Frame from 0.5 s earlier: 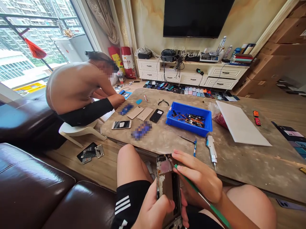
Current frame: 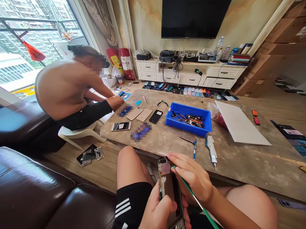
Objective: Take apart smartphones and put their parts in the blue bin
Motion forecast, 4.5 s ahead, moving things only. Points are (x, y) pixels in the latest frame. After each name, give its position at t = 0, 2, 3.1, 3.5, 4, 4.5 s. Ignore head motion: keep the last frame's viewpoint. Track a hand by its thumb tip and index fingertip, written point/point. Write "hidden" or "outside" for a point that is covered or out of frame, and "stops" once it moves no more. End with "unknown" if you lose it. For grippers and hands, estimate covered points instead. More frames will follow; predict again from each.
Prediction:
gray metal phone frame: (169, 193) (161, 192) (166, 164) (167, 164) (164, 167) (166, 172)
green-handled pry tool: (195, 197) (217, 115) (206, 211) (204, 218) (201, 227) outside
left hand: (175, 203)/(180, 195) (163, 202)/(177, 189) (175, 173)/(164, 147) (172, 175)/(163, 146) (171, 184)/(172, 157) (174, 189)/(183, 162)
right hand: (178, 175)/(172, 170) (202, 112)/(203, 112) (189, 196)/(177, 183) (189, 200)/(176, 187) (191, 208)/(174, 195) (194, 219)/(174, 202)

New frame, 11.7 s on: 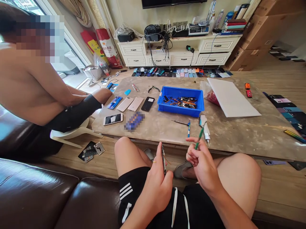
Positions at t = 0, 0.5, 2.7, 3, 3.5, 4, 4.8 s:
gray metal phone frame: (164, 160) (168, 161) hidden (182, 155) (172, 157) (180, 167) (187, 170)
green-handled pry tool: (200, 137) (182, 155) (203, 150) (201, 152) (183, 149) (192, 151) (213, 149)
right hand: (191, 148)/(187, 142) (171, 161)/(171, 164) (190, 157)/(195, 161) (186, 155)/(187, 159) (173, 156)/(174, 160) (177, 155)/(177, 159) (189, 151)/(188, 156)

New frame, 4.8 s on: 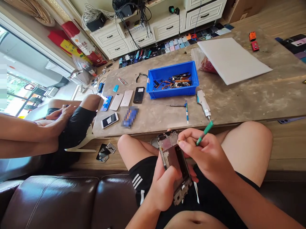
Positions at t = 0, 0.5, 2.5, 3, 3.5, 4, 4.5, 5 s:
gray metal phone frame: (174, 165) hidden (105, 165) stops
green-handled pry tool: (205, 133) (210, 110) hidden hidden (168, 144) (160, 137) (158, 136) (210, 96)
opened blue phone with orange ribbon cable: (130, 117) (130, 117) (130, 117) (129, 120) (135, 121) (167, 132) (164, 147) (162, 146)
right hand: (177, 141)/(179, 146) (189, 130)/(190, 133) unknown

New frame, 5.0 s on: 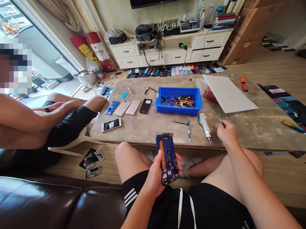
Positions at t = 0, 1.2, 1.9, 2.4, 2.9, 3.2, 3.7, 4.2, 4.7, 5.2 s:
green-handled pry tool: (221, 120) (222, 130) stops
opened blue phone with orange ribbon cable: (167, 159) (159, 156) (168, 168) (166, 163) (154, 159) (142, 158) (164, 155) (166, 157) (166, 157) (163, 158)
white electric screwdriver: (205, 126) (206, 126) (188, 134) (196, 143) (190, 164) (191, 183) (250, 186) (243, 184) (243, 189) (245, 209)
left hand: (161, 149)/(178, 154) (143, 145)/(166, 140) (153, 153)/(184, 157) (150, 146)/(180, 156) (173, 168)/(158, 144) (138, 155)/(146, 143) (153, 150)/(176, 143) (158, 150)/(178, 149) (158, 149)/(175, 150) (158, 153)/(171, 155)
right hand: (214, 120)/(215, 120) (200, 119)/(200, 120) (176, 143)/(175, 142) (183, 141)/(184, 141) (179, 152)/(183, 156) (179, 170)/(179, 176) unknown

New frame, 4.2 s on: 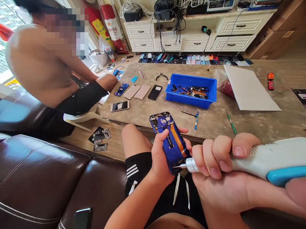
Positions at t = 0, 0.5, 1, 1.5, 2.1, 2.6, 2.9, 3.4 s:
opened blue phone with orange ribbon cable: (170, 141) (170, 141) (167, 142) (166, 143) (167, 144) (166, 143) (165, 143) (164, 141)
white electric screwdriver: (258, 163) (258, 165) (257, 182) (260, 179) (257, 180) (258, 188) (259, 196) (258, 197)
left hand: (166, 129)/(186, 131) (166, 129)/(183, 132) (165, 132)/(178, 136) (164, 134)/(179, 135) (165, 136)/(180, 135) (165, 136)/(178, 136) (166, 138)/(178, 136) (168, 136)/(177, 134)

